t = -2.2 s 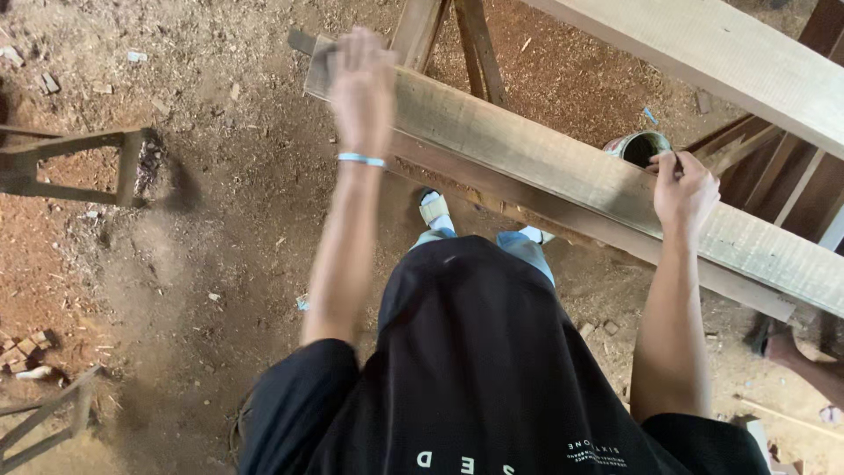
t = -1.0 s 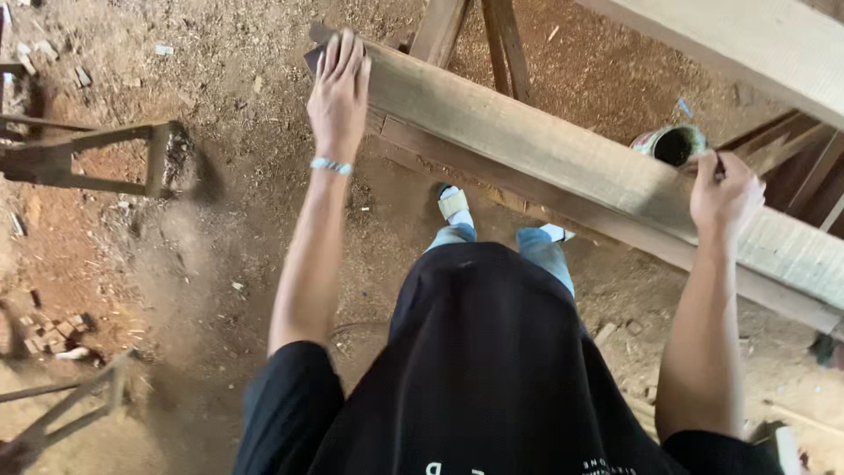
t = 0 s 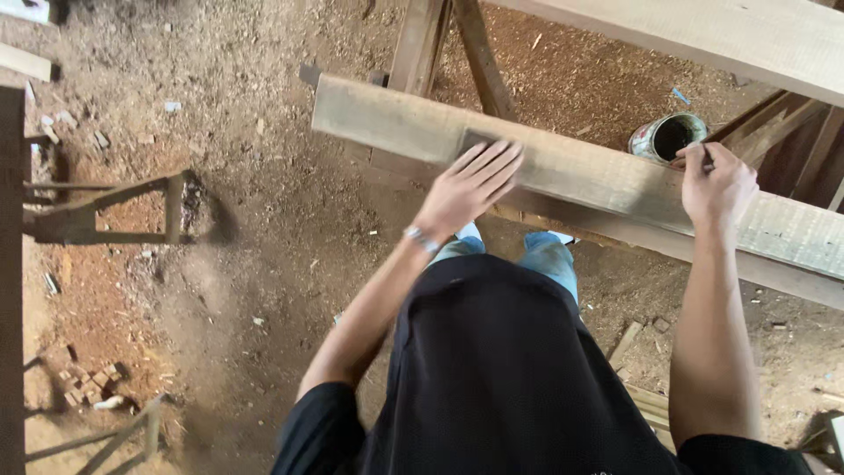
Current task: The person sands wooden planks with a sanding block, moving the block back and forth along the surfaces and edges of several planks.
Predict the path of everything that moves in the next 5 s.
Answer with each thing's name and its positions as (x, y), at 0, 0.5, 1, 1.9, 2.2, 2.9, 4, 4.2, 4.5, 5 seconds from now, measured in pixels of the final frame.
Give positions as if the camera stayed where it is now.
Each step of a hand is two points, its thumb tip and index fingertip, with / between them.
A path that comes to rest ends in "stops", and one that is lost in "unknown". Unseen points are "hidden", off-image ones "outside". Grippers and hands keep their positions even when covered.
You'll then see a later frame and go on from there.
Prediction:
dark gray sandpaper piece: (483, 149) (398, 96) (315, 102) (420, 106) (360, 123) (299, 99) (368, 110) (323, 83) (440, 144) (418, 90)
left hand: (502, 175)/(509, 150) (431, 104)/(430, 81) (354, 87)/(341, 68) (452, 117)/(452, 100) (391, 139)/(395, 115) (340, 100)/(333, 79) (398, 119)/(406, 96) (366, 72)/(364, 57) (456, 158)/(464, 136) (455, 98)/(451, 79)
right hand: (697, 149)/(689, 154) (689, 151)/(677, 160) (686, 147)/(677, 158) (681, 144)/(673, 151) (678, 145)/(674, 155) (675, 144)/(666, 155) (682, 147)/(674, 157) (681, 150)/(673, 157) (689, 150)/(680, 158) (699, 152)/(692, 160)

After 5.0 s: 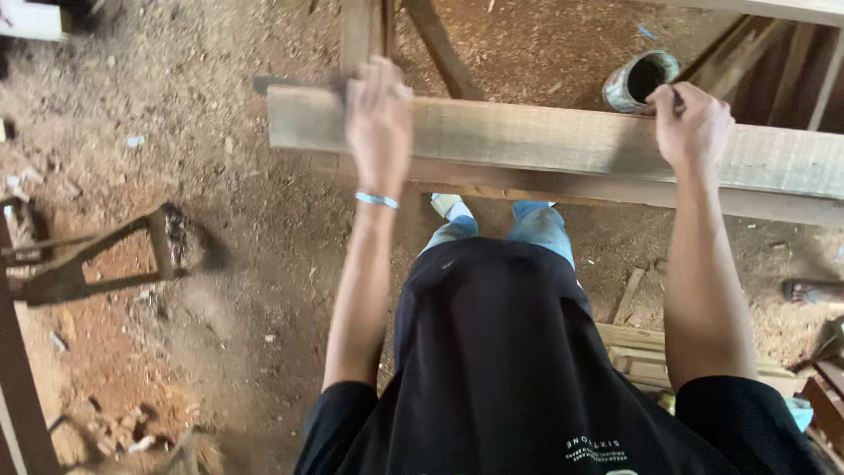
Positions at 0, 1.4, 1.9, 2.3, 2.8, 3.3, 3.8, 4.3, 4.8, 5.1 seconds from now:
dark gray sandpaper piece: (359, 88) (605, 124) (616, 164) (647, 170) (644, 164) (618, 198) (667, 172) (627, 138) (650, 126) (651, 156)
left hand: (398, 89)/(390, 69) (606, 120)/(605, 113) (584, 166)/(637, 150) (584, 170)/(636, 157) (620, 166)/(649, 143) (617, 188)/(616, 191) (554, 188)/(569, 121) (543, 177)/(569, 127) (560, 183)/(559, 124) (559, 171)/(547, 114)
right hand: (666, 90)/(661, 100) (752, 124)/(716, 121) (745, 163)/(704, 155) (723, 196)/(713, 167) (687, 185)/(670, 174) (641, 205)/(615, 197) (659, 191)/(684, 156) (592, 149)/(620, 113) (614, 135)/(640, 102) (624, 178)/(638, 139)

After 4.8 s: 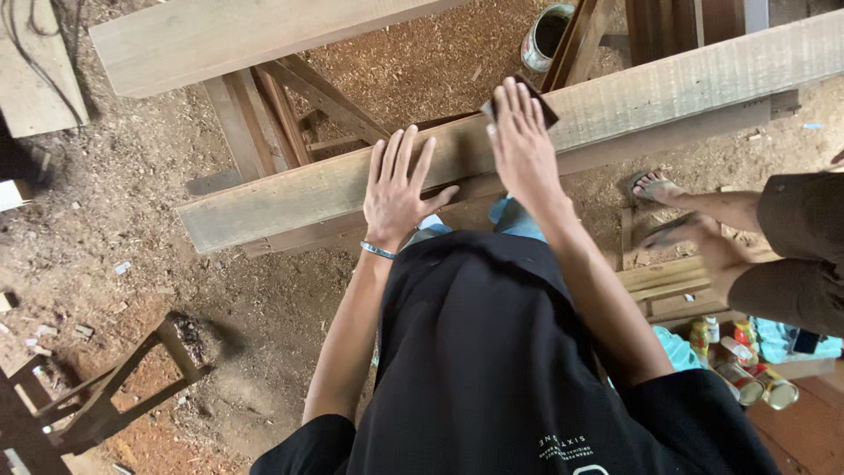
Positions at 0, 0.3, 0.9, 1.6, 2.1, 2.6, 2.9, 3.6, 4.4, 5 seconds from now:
dark gray sandpaper piece: (520, 108) (529, 137) (531, 126) (534, 111) (512, 100) (504, 107) (460, 92) (502, 100) (601, 188) (586, 115)
left hand: (455, 188)/(430, 137) (450, 178)/(419, 128) (453, 135)/(426, 111) (433, 126)/(407, 101) (408, 121)/(374, 98) (397, 122)/(364, 98) (394, 116)/(360, 95) (394, 113)/(360, 90) (603, 212)/(582, 201) (574, 130)/(595, 100)
right hand: (490, 127)/(502, 89) (512, 164)/(511, 125) (519, 160)/(508, 122) (518, 144)/(505, 110) (502, 132)/(479, 103) (495, 138)/(474, 111) (454, 119)/(438, 86) (496, 125)/(472, 103) (606, 179)/(602, 175) (756, 412)/(696, 350)

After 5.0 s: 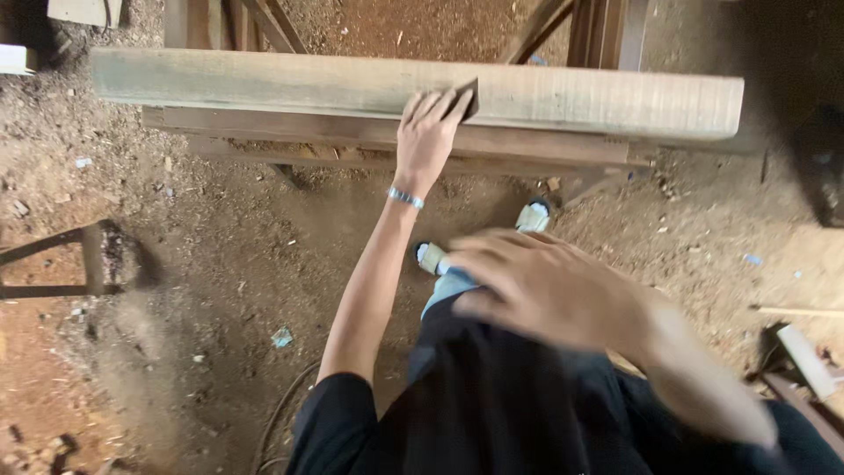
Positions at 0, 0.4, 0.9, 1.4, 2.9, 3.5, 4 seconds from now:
dark gray sandpaper piece: (459, 102) (448, 97) (468, 105) (545, 118) (562, 99) (554, 112) (584, 122)
left hand: (449, 113)/(465, 88) (476, 111)/(464, 83) (502, 118)/(480, 85) (563, 147)/(567, 120) (573, 129)/(580, 99) (568, 135)/(579, 105) (609, 144)/(607, 114)
right hand: (473, 309)/(458, 268) (506, 390)/(460, 342) (620, 184)/(606, 176) (652, 102)/(650, 96) (633, 236)/(635, 234) (639, 265)/(640, 266) (595, 168)/(624, 99)

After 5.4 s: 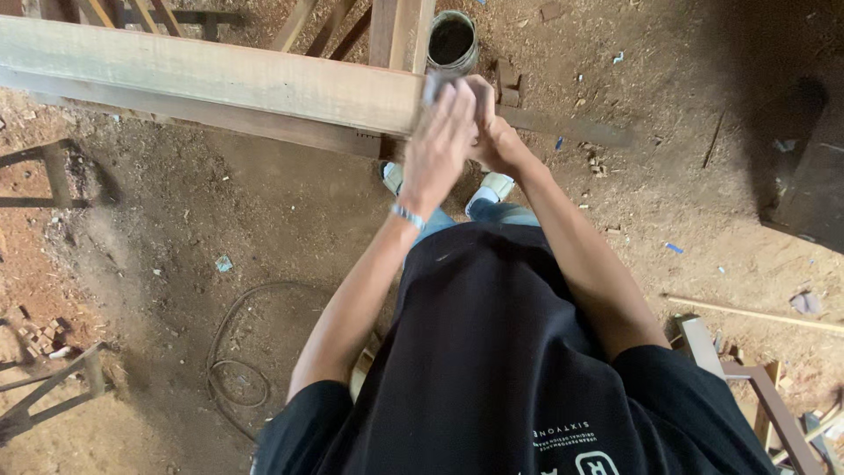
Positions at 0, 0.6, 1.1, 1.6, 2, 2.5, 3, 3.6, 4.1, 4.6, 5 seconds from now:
dark gray sandpaper piece: (451, 98) (444, 129) (441, 129) (427, 131) (443, 135) (418, 137) (394, 122) (342, 93) (333, 94) (329, 92) (337, 97)
left hand: (466, 134)/(465, 100) (456, 156)/(456, 121) (449, 157)/(451, 120) (436, 157)/(436, 121) (437, 167)/(453, 135) (429, 167)/(432, 133) (408, 150)/(403, 116) (372, 117)/(351, 85) (352, 137)/(337, 91) (305, 117)/(311, 87) (269, 110)/(224, 29)
right hand: (449, 158)/(478, 83) (454, 156)/(478, 84) (453, 156)/(478, 84) (452, 154)/(482, 80) (462, 144)/(477, 85) (449, 153)/(473, 77) (450, 151)/(473, 73) (427, 145)/(445, 71) (392, 106)/(408, 49) (328, 111)/(320, 64) (336, 120)/(325, 71)

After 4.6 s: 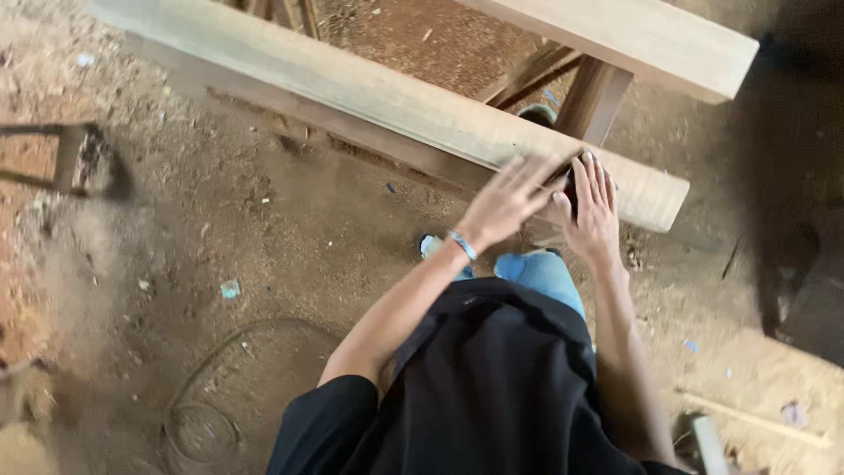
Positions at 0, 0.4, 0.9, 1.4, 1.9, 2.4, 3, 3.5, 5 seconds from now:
dark gray sandpaper piece: (575, 182) (579, 188) (585, 185) (611, 138) (722, 139) (673, 155) (662, 148) (638, 152) (681, 174)
long pale wooden plank: (369, 95) (369, 95) (398, 113) (415, 91) (380, 81) (388, 92) (389, 77) (372, 73) (367, 73)
left hand: (533, 195)/(556, 174) (490, 180)/(496, 108) (492, 173)/(488, 114) (519, 126)/(486, 106) (513, 150)/(476, 102) (501, 142)/(474, 94) (501, 122)/(489, 78) (499, 122)/(476, 86) (494, 124)/(474, 88)
right hand: (560, 196)/(580, 159) (560, 205)/(584, 166) (565, 197)/(585, 163) (603, 136)/(612, 152) (709, 162)/(704, 159) (665, 152)/(692, 146) (642, 164)/(660, 147) (632, 164)/(623, 164) (663, 171)/(673, 171)

